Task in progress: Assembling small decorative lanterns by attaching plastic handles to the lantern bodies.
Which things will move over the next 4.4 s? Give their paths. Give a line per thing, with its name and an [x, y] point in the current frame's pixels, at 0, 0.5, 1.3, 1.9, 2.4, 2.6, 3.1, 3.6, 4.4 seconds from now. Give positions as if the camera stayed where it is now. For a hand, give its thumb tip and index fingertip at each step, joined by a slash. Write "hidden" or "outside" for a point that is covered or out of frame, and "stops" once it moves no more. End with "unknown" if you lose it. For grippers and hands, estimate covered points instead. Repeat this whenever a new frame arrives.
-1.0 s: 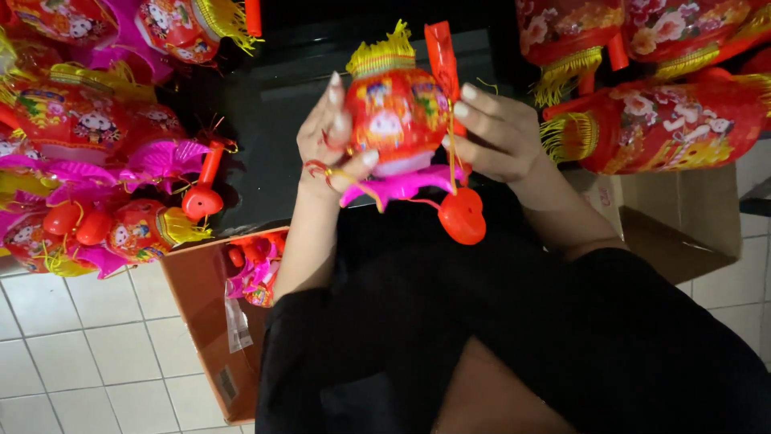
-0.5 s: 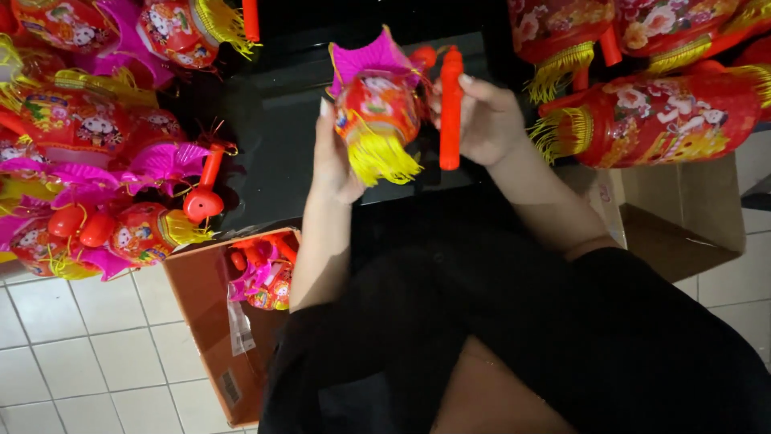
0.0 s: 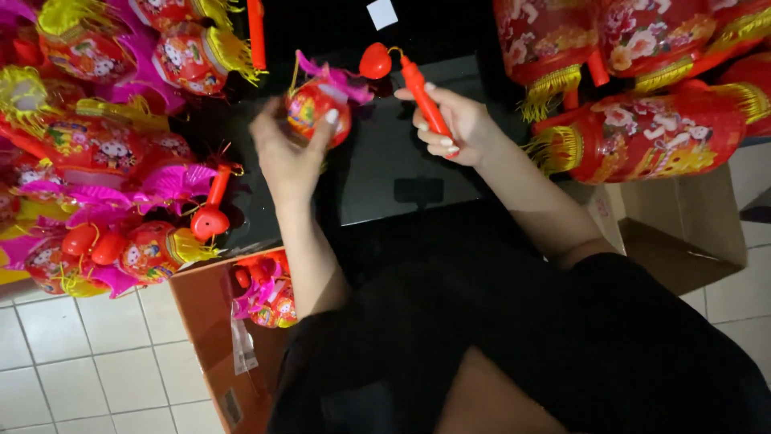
small red lantern with pink top and yellow tassel: [319, 108] [235, 85] stops
red plastic handle tube: [426, 104] [432, 100] [423, 83] [425, 82] [421, 84] [419, 82] [417, 85] [384, 108] [411, 20]
red handle cap with heart pendant: [402, 61] [408, 62] [382, 58] [372, 58] [371, 56] [370, 54] [369, 55] [368, 67] [370, 63]
left hand: [327, 116]/[283, 103] [421, 64]/[434, 61] [389, 61]/[399, 50] [377, 60]/[389, 49] [377, 59]/[389, 48] [376, 56]/[389, 48] [374, 56]/[386, 47] [355, 55]/[371, 54] [358, 50]/[373, 48]
right hand: [431, 86]/[398, 96] [434, 81]/[423, 100] [425, 96]/[431, 72] [444, 95]/[443, 84] [439, 97]/[439, 85] [431, 97]/[437, 87] [426, 101]/[431, 93] [393, 121]/[383, 119] outside

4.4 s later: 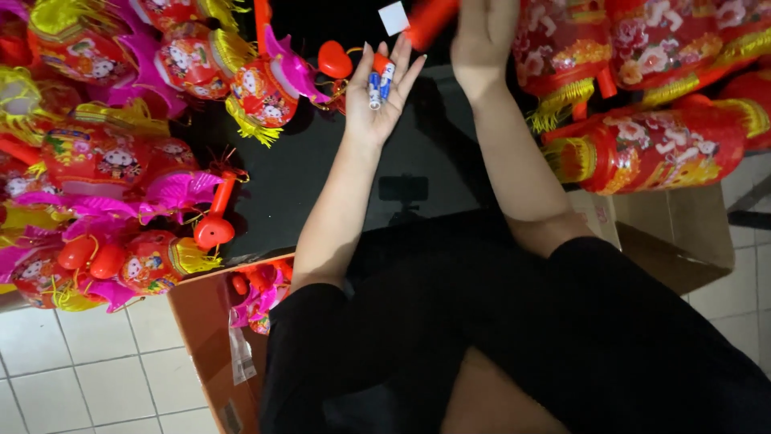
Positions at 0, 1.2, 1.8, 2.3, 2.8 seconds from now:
red plastic handle tube: [431, 19] [417, 22] [417, 70] [396, 85] [393, 79]
red handle cap with heart pendant: [378, 61] [373, 61] [369, 53] [358, 50] [357, 44]
blue and white batteries: [379, 86] hidden [432, 26] stops
left hand: [366, 49]/[382, 47] [364, 49]/[369, 42] [353, 49]/[367, 39] [343, 48]/[367, 44] [358, 48]/[364, 38]
right hand: outside [421, 34]/[426, 17] [419, 99]/[433, 78] [410, 102]/[407, 91] [413, 97]/[402, 88]

